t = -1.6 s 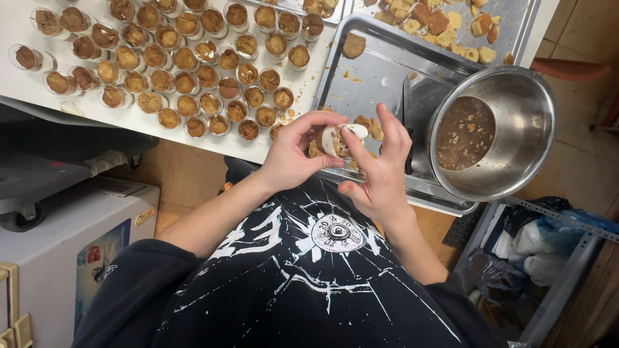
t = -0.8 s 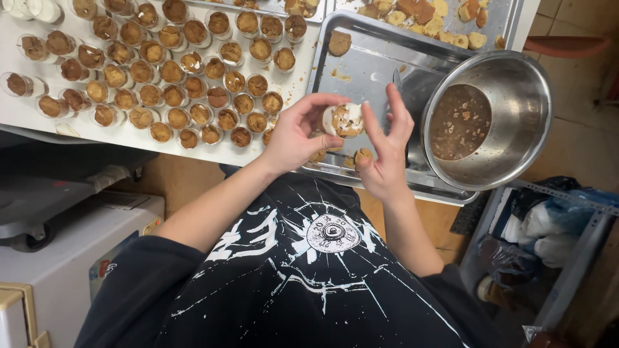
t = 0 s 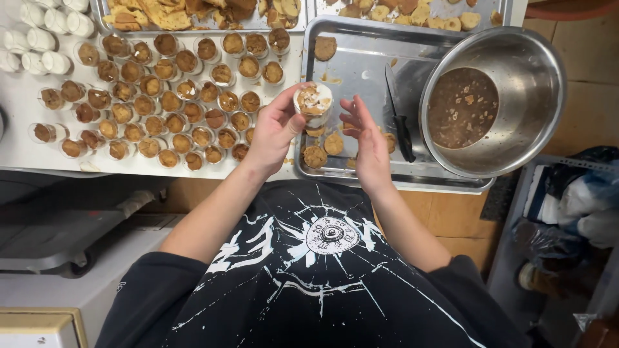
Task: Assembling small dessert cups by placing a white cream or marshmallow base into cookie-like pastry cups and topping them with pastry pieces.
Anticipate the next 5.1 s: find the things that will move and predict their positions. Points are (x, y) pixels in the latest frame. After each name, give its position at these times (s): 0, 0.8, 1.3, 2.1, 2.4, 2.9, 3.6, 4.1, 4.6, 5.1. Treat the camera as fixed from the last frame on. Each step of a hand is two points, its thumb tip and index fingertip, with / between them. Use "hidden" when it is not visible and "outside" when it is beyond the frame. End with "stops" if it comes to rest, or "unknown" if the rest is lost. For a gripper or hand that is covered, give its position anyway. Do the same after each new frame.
clear cup of cream with crumbled pastry: (313, 102) (331, 114) (294, 122) (258, 138) (254, 141) (239, 150) (165, 171) (196, 198) (302, 196) (331, 166)
left hand: (303, 120)/(311, 87) (324, 134)/(323, 95) (298, 138)/(288, 106) (260, 154)/(248, 126) (256, 157)/(245, 128) (237, 164)/(240, 132) (146, 167)/(199, 149) (202, 203)/(239, 145) (298, 202)/(304, 146) (328, 184)/(324, 140)
right hand: (365, 130)/(357, 97) (381, 148)/(342, 101) (396, 100)/(361, 87) (377, 98)/(347, 102) (354, 113)/(332, 118) (340, 127)/(328, 116) (376, 193)/(398, 176) (238, 272)/(289, 180) (343, 256)/(358, 165) (495, 224)/(435, 150)

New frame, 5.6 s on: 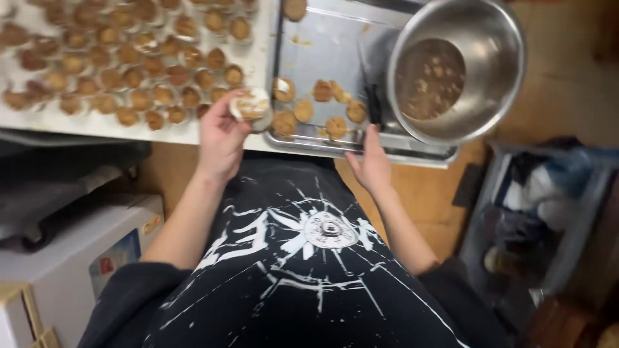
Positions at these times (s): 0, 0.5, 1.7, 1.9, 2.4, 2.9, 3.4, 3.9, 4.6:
clear cup of cream with crumbled pastry: (251, 106) (257, 103) outside outside outside outside outside stops
clear dessert cup of cream: outside outside outside outside outside (13, 12) outside (197, 103) (215, 127)
round pastry piece with cream smear: (283, 90) (283, 90) (283, 90) (283, 90) (283, 90) (283, 90) (283, 90) (284, 95) (294, 107)
left hand: (248, 125)/(246, 91) (251, 121)/(251, 90) outside outside (0, 57)/outside (38, 27)/outside (14, 25)/outside (211, 120)/(193, 88) (232, 141)/(212, 113)
right hand: (347, 154)/(373, 125) (361, 178)/(385, 143) (302, 132)/(303, 121) (282, 130)/(283, 121) (263, 135)/(266, 126) (272, 145)/(277, 136) (319, 150)/(325, 144) (284, 109)/(286, 78) (302, 112)/(297, 99)

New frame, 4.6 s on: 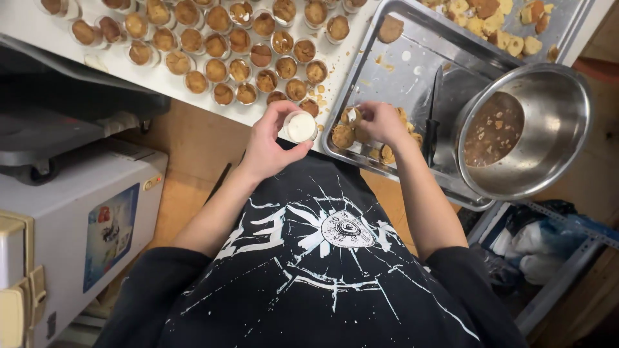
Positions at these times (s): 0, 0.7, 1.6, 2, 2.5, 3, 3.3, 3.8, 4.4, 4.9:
clear dessert cup of cream: (299, 127) (325, 101) (318, 104) (314, 110) (312, 113) (312, 114) (313, 115) (317, 114) (315, 120) (314, 124)
round pastry piece with cream smear: (352, 116) (367, 103) (326, 100) (327, 111) (324, 118) (321, 117) (322, 115) (323, 114) (321, 123) (322, 126)
left hand: (309, 144)/(299, 111) (327, 121)/(331, 87) (322, 126)/(331, 85) (318, 136)/(331, 92) (314, 140)/(329, 95) (315, 139)/(329, 97) (318, 141)/(332, 99) (319, 139)/(332, 97) (316, 145)/(332, 105) (314, 149)/(330, 110)
right hand: (360, 124)/(358, 109) (380, 115)/(384, 98) (334, 120)/(327, 99) (317, 126)/(321, 110) (309, 144)/(323, 118) (299, 153)/(320, 115) (295, 164)/(318, 116) (323, 167)/(335, 127) (308, 165)/(326, 118) (314, 177)/(328, 138)

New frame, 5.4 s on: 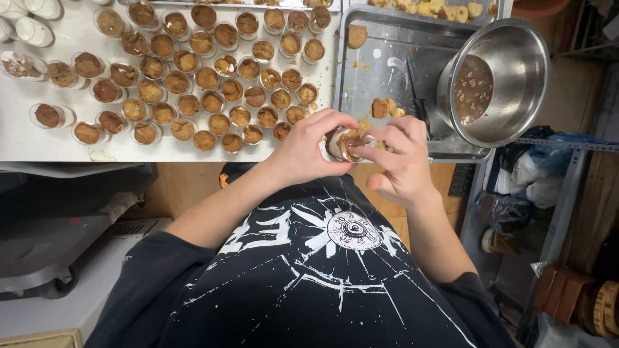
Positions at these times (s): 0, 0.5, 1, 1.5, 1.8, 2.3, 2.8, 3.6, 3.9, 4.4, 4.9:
clear dessert cup of cream: (341, 144) (340, 141) (348, 140) (376, 140) (409, 139) (369, 141) (376, 144) (371, 141) (376, 137) stops
round pastry piece with cream smear: (348, 144) (345, 141) (355, 140) (384, 139) (420, 138) (370, 140) (378, 143) (372, 139) (378, 136) stops
left hand: (351, 166)/(354, 129) (350, 161)/(353, 125) (358, 159)/(359, 124) (386, 159)/(391, 122) (417, 158)/(422, 122) (381, 153)/(369, 128) (388, 157)/(377, 133) (383, 153)/(373, 128) (388, 149)/(378, 124) stops
right hand: (358, 185)/(355, 151) (357, 188)/(351, 142) (374, 181)/(365, 149) (401, 184)/(388, 145) (458, 183)/(431, 145) (426, 166)/(427, 142) (402, 184)/(410, 147) (438, 168)/(428, 158) (457, 164)/(437, 161) (431, 191)/(442, 159) (446, 181)/(449, 157)

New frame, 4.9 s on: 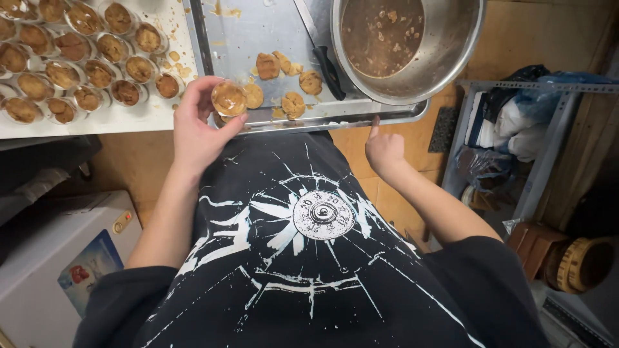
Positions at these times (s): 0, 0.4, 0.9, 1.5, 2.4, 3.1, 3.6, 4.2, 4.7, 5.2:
clear dessert cup of cream: (229, 101) (207, 107) (78, 81) outside outside stops
clear dessert cup of cream: outside outside outside outside outside (96, 76) (135, 83) (175, 66) (194, 71) (194, 74)
round pastry piece with cream smear: (229, 99) (203, 106) (49, 81) outside outside stops
round brown pastry piece: outside outside outside outside outside outside (221, 35) (233, 30) (208, 61) (202, 71)
left hand: (244, 117)/(222, 83) (221, 120)/(195, 90) (72, 104)/(23, 68) outside outside (126, 100)/(91, 59) (162, 100)/(129, 62) (196, 85)/(172, 50) (218, 92)/(190, 47) (215, 94)/(193, 51)
right hand: (377, 145)/(381, 115) (346, 160)/(342, 123) (205, 94)/(191, 69) (89, 79)/(89, 55) (225, 88)/(231, 76) outside (225, 40)/(225, 25) (239, 42)/(244, 33) (215, 68)/(219, 47) (209, 68)/(211, 49)

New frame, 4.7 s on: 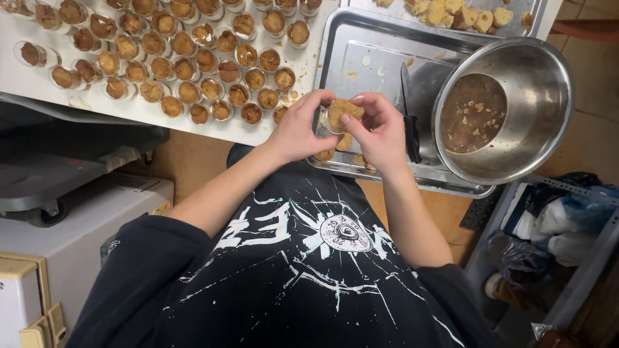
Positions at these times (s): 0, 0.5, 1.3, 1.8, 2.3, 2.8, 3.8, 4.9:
clear dessert cup of cream: (332, 118) (333, 120) (337, 124) (339, 125) (345, 124) (338, 126) (116, 14) outside
round brown pastry piece: (343, 113) (339, 119) (343, 127) (344, 125) (349, 124) (342, 126) (119, 10) outside
left hand: (339, 136)/(332, 99) (337, 138)/(335, 103) (346, 146)/(345, 106) (344, 144)/(345, 108) (348, 145)/(349, 108) (344, 145)/(343, 108) (106, 17)/outside outside
right hand: (344, 118)/(352, 104) (340, 117)/(349, 105) (341, 148)/(343, 124) (345, 156)/(350, 131) (349, 165)/(356, 134) (335, 162)/(344, 123) (270, 115)/(278, 108) (363, 175)/(363, 173)

